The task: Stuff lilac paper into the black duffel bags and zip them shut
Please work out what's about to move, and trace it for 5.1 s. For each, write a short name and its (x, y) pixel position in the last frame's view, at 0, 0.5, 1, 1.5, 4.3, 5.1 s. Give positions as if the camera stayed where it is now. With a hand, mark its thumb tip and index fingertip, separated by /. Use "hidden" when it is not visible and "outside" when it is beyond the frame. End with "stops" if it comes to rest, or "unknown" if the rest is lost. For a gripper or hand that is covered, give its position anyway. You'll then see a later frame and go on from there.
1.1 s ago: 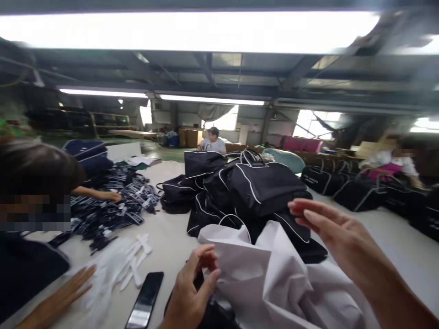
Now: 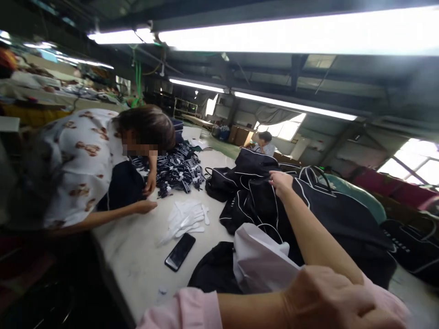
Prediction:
black duffel bag with white piping: (218, 274) (218, 274) (218, 274) (218, 274) outside outside
left hand: outside (312, 287)/(310, 272) (243, 163)/(249, 167) (204, 106)/(210, 99) unknown

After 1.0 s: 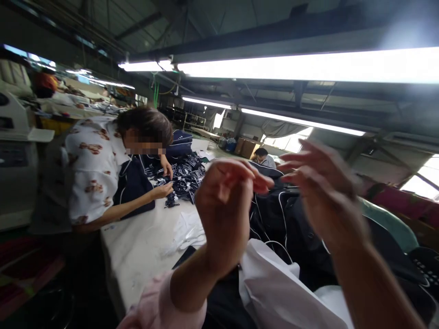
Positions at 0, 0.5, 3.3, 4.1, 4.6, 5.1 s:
black duffel bag with white piping: (224, 303) (224, 303) outside outside outside outside
left hand: (252, 178)/(257, 183) (217, 126)/(223, 121) unknown

